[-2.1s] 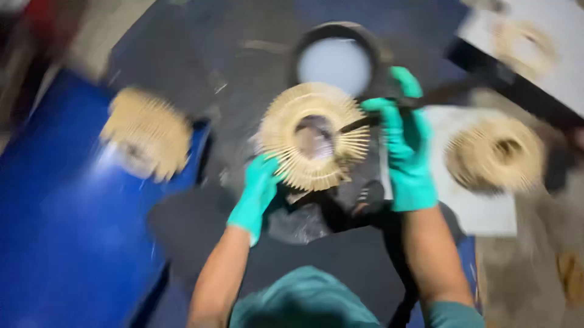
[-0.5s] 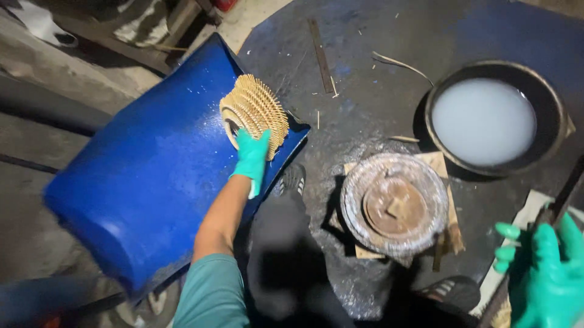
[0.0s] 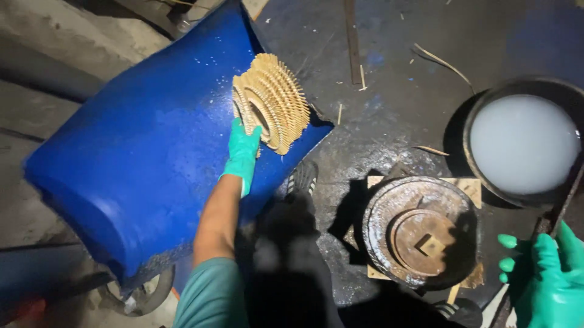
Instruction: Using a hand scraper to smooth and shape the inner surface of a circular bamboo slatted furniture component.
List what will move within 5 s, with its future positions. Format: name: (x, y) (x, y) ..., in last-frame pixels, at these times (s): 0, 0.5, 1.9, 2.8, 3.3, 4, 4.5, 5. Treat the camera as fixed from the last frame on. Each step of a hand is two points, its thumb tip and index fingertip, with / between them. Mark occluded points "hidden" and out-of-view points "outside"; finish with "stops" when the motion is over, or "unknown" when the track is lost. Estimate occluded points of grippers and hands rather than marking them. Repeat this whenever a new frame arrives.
circular slatted bamboo ring: (248, 114) (236, 130) (521, 303) (527, 298) (530, 307) (538, 309) (526, 308) (520, 314)
left hand: (260, 128)/(235, 117) (193, 163)/(191, 151) (427, 295)/(436, 268) (433, 292)/(439, 267) stops

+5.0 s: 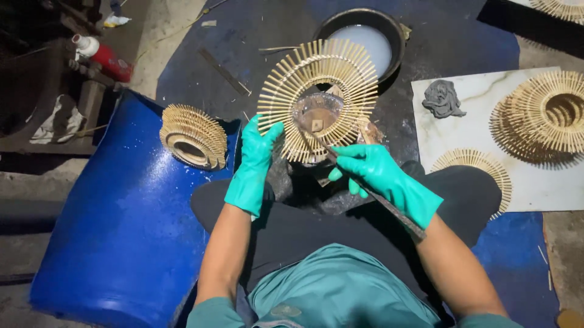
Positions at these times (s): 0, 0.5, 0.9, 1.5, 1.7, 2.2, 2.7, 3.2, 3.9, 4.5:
circular slatted bamboo ring: (318, 100) (310, 96) (313, 98) (313, 99) (312, 94) (315, 98) (306, 90) (315, 94) (311, 94) (305, 95)
long dark metal scraper blade: (360, 180) (356, 165) (358, 181) (353, 171) (354, 177) (358, 176) (353, 165) (349, 174) (354, 177) (368, 181)
right hand: (342, 157)/(333, 150) (342, 144)/(334, 137) (339, 158)/(329, 151) (339, 146)/(329, 138) (336, 153)/(326, 147) (338, 156)/(329, 151) (338, 146)/(330, 140) (334, 155)/(322, 149) (336, 157)/(325, 150) (339, 148)/(334, 149)

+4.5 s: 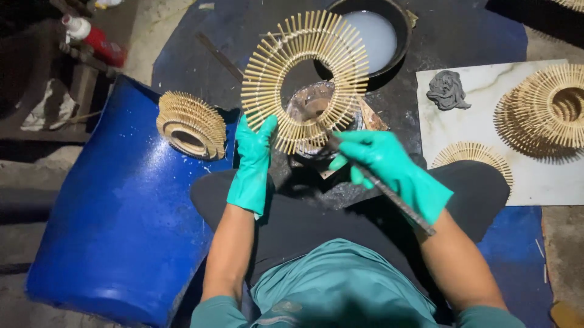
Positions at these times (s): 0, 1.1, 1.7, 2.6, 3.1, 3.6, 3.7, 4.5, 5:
circular slatted bamboo ring: (305, 82) (318, 142) (318, 142) (318, 143) (319, 138) (318, 136) (319, 133) (306, 96) (322, 144)
long dark metal scraper blade: (370, 175) (371, 137) (375, 138) hidden hidden hidden hidden (358, 147) (358, 147)
left hand: (273, 119)/(265, 106) (290, 161)/(279, 151) (290, 160)/(280, 151) (312, 142)/(302, 120) (317, 140)/(305, 116) (293, 144)/(286, 135) (295, 147)/(289, 137) (270, 115)/(263, 99) (287, 156)/(282, 150)
right hand: (340, 141)/(335, 141) (354, 136)/(356, 137) (361, 131)/(361, 135) (327, 124)/(341, 127) (319, 119)/(330, 120) (368, 93)/(372, 99) (395, 95)/(396, 103) (373, 102)/(377, 95) (354, 130)/(358, 135)

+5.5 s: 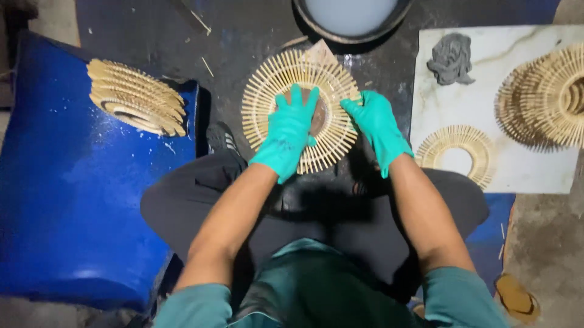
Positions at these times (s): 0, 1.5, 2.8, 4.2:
thin bamboo stick: hidden (363, 123) (361, 115) (370, 106)
round wooden turntable mold: (303, 113) (301, 112) (296, 112) (299, 102)
left hand: (309, 146)/(317, 93) (300, 120)/(296, 94) (306, 133)/(280, 100) (292, 132)/(298, 108)
right hand: (344, 103)/(349, 105) (367, 97)/(374, 113) (348, 124)/(379, 113) (348, 129)/(381, 111)

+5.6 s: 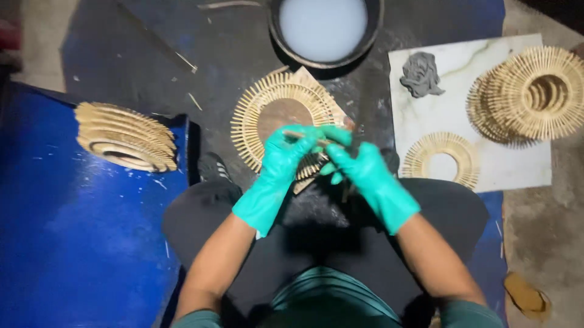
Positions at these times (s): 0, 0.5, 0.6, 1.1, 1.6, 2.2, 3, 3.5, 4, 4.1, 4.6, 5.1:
circular slatted bamboo ring: (285, 126) (298, 127) (296, 128) (298, 129) (296, 129) (294, 128) (295, 128) (300, 127) (298, 127) (299, 127) (296, 123) (299, 130)
long dark metal scraper blade: hidden (388, 122) (379, 117) (385, 135) (367, 199) (362, 198) (363, 198) (366, 198) (356, 199) (359, 198) (352, 216) (358, 201)
thin bamboo stick: (315, 140) (375, 130) (372, 132) (372, 139) (357, 196) (351, 195) (352, 194) (356, 195) (349, 197) (350, 195) (344, 203) (348, 200)
round wooden turntable mold: (285, 125) (299, 127) (298, 127) (298, 129) (298, 128) (295, 128) (297, 128) (300, 126) (298, 125) (298, 125) (297, 120) (298, 130)
left hand: (310, 139)/(311, 132) (304, 158)/(291, 115) (307, 155)/(293, 112) (308, 155)/(297, 110) (311, 152)/(295, 108) (309, 152)/(294, 109) (312, 148)/(293, 106) (305, 155)/(300, 113) (312, 152)/(289, 105) (313, 150)/(288, 105) (308, 142)/(277, 107) (307, 150)/(285, 112)
right hand: (332, 148)/(327, 132) (371, 130)/(376, 131) (367, 131)/(372, 131) (375, 133)/(372, 134) (366, 186)/(352, 184) (362, 181)/(346, 177) (361, 179)/(347, 175) (365, 182)/(350, 177) (360, 182)/(345, 176) (361, 180)/(345, 174) (358, 193)/(341, 190) (361, 189)/(343, 184)

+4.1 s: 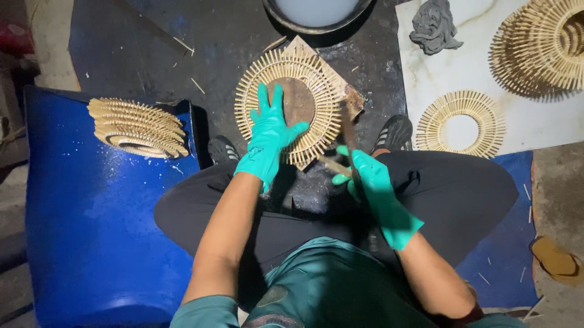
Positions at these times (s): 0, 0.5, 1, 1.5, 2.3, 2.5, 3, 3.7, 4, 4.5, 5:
long dark metal scraper blade: (357, 173) (349, 193) (355, 176) (365, 177) (363, 101) (370, 83) (357, 94) (355, 90) (359, 93) (357, 93) (391, 139)
thin bamboo stick: (346, 171) (340, 180) (345, 176) (354, 168) (361, 114) (367, 101) (359, 111) (359, 107) (362, 110) (358, 109) (322, 135)
left hand: (307, 128)/(276, 83) (302, 120)/(265, 87) (302, 129)/(275, 91) (300, 137)/(284, 94) (300, 141)/(287, 96) (301, 138)/(283, 95) (297, 140)/(284, 95) (298, 140)/(281, 92) (296, 142)/(283, 96) (298, 139)/(283, 95) (300, 136)/(287, 96)
right hand: (355, 155)/(340, 150) (353, 168)/(337, 167) (357, 164)/(340, 160) (365, 156)/(355, 150) (350, 112)/(362, 105) (353, 103)/(368, 95) (346, 110)/(359, 100) (346, 107)/(361, 99) (348, 107)/(360, 102) (346, 106)/(355, 103) (336, 132)/(333, 124)

